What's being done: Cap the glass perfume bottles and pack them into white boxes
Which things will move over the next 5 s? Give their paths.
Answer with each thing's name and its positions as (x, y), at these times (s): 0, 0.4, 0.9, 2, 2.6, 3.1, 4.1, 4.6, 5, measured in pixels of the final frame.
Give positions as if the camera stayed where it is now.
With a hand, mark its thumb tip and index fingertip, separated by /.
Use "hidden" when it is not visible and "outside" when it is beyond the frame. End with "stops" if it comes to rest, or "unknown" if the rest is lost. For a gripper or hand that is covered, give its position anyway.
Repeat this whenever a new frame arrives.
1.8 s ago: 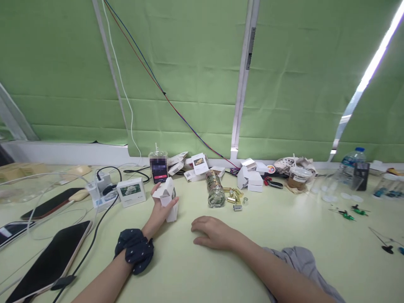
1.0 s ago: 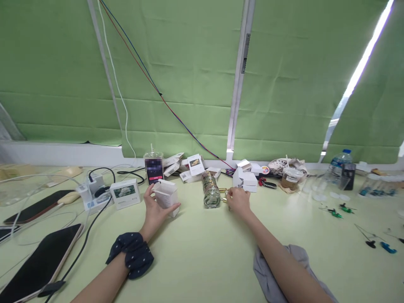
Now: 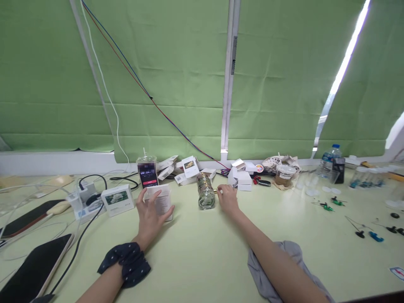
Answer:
clear glass perfume bottle: (206, 202) (206, 202) (206, 201) (200, 212) stops
small metallic bottle cap: hidden hidden hidden hidden hidden (227, 207) (207, 195) (200, 198) (201, 203)
left hand: (172, 205)/(162, 191) (168, 204)/(165, 195) (201, 208)/(201, 199) (201, 217)/(202, 200) (201, 216)/(203, 203) (201, 215)/(203, 203) (201, 216)/(203, 202) (201, 215)/(199, 194) (203, 216)/(205, 198)
right hand: (218, 192)/(215, 191) (209, 192)/(206, 189) (210, 190)/(209, 188) (202, 205)/(201, 199) (204, 200)/(205, 196) (227, 208)/(227, 203) (208, 199)/(207, 194) (202, 200)/(201, 192) (200, 206)/(200, 195)

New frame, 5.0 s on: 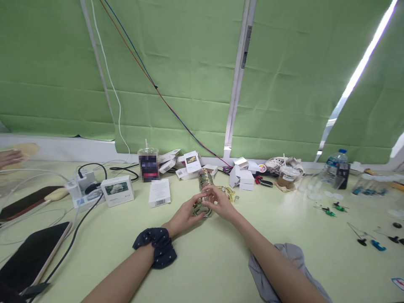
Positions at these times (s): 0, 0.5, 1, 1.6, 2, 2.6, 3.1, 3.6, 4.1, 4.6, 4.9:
white cardboard box: (160, 193) (160, 193) (160, 193) (164, 193) (165, 198) (174, 214) (171, 219) (170, 221) (178, 216) (188, 225) (187, 223)
clear glass perfume bottle: (202, 208) (202, 208) (201, 211) (201, 211) (200, 212) (195, 210) (193, 212) (196, 211) (211, 187) (197, 198) (194, 201)
left hand: (204, 212)/(207, 195) (205, 211)/(207, 197) (186, 196)/(182, 181) (164, 194)/(155, 190) (166, 197)/(164, 188) (176, 219)/(172, 189) (179, 208)/(173, 199) (178, 209)/(174, 204) (180, 202)/(179, 204) (188, 212)/(191, 214) (188, 212)/(188, 208)
right hand: (202, 203)/(202, 191) (203, 203)/(204, 198) (203, 205)/(202, 199) (200, 220)/(196, 198) (204, 219)/(196, 197) (198, 218)/(192, 196) (197, 220)/(190, 199) (199, 219)/(194, 197) (209, 191)/(226, 172) (197, 206)/(204, 190) (194, 207)/(200, 188)

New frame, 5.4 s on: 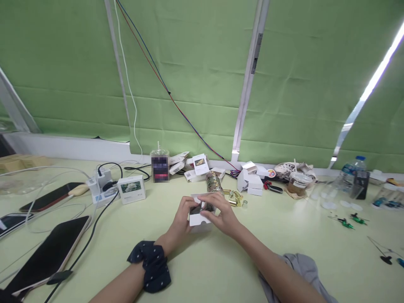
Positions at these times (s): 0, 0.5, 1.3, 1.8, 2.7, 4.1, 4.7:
left hand: (199, 213)/(200, 207) (199, 211)/(199, 213) (200, 212)/(202, 206) (198, 217)/(198, 220) (205, 227)/(209, 225) (190, 204)/(191, 200) (195, 209)/(197, 204)
right hand: (202, 212)/(198, 199) (205, 209)/(196, 207) (207, 210)/(200, 209) (210, 211)/(200, 213) (207, 214)/(206, 217) (210, 205)/(205, 204) (209, 203)/(205, 202)

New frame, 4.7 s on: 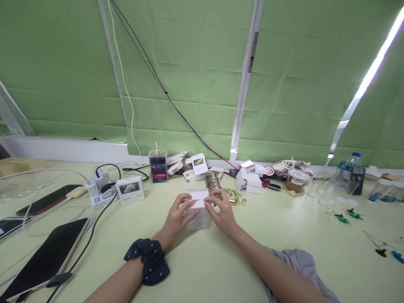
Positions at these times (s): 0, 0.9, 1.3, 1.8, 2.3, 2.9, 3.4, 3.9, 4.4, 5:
white cardboard box: (198, 212) (199, 213) (198, 215) (197, 215) (198, 215) (197, 218) (180, 202) (134, 190) (131, 187) (129, 194)
left hand: (194, 209)/(196, 203) (195, 208)/(200, 203) (195, 208)/(189, 199) (189, 204)/(194, 202) (196, 210)/(194, 208) (201, 219)/(206, 206) (187, 203)/(185, 194) (147, 189)/(138, 182) (151, 189)/(145, 176) (192, 190)/(191, 177)
right hand: (208, 202)/(204, 201) (209, 199)/(211, 187) (207, 200)/(205, 197) (206, 203)/(204, 200) (206, 205)/(205, 207) (205, 216)/(198, 208) (203, 222)/(193, 214) (201, 226)/(194, 224) stops

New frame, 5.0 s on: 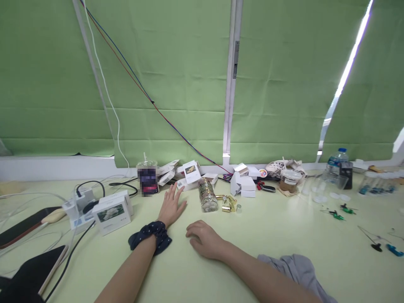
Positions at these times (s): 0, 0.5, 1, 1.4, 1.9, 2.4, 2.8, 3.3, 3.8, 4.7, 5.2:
clear glass perfume bottle: (209, 205) (209, 205) (209, 203) (209, 203) (210, 203) (209, 208) (206, 210) (207, 218) (202, 219) stops
left hand: (185, 201)/(184, 187) (192, 194)/(190, 187) (210, 206)/(207, 196) (208, 206)/(206, 198) (208, 205)/(206, 199) (211, 214)/(208, 210) (215, 223)/(210, 200) (207, 223)/(201, 215) (206, 225)/(199, 218) (207, 225)/(200, 219) (208, 225)/(203, 218)
right hand: (193, 241)/(184, 238) (198, 232)/(190, 234) (202, 230)/(196, 232) (202, 230)/(197, 233) (219, 212)/(218, 202) (215, 213)/(214, 203) (214, 214)/(211, 203) (215, 213)/(207, 214) (230, 196)/(224, 195) (237, 201)/(235, 197) (239, 199)/(237, 198)

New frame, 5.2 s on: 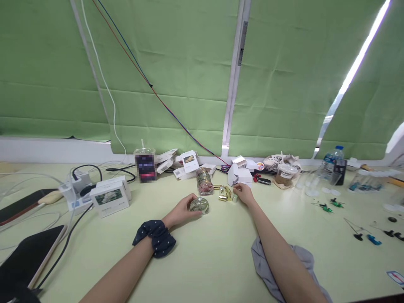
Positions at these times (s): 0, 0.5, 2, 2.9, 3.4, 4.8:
left hand: (204, 212)/(199, 205) (203, 213)/(200, 205) (204, 213)/(200, 206) (203, 212)/(201, 191) (204, 213)/(205, 194) (206, 212)/(206, 198)
right hand: (234, 190)/(233, 188) (235, 184)/(233, 183) (241, 199)/(239, 198) (218, 190)/(217, 189) (204, 196)/(203, 194) (204, 197)/(201, 193)

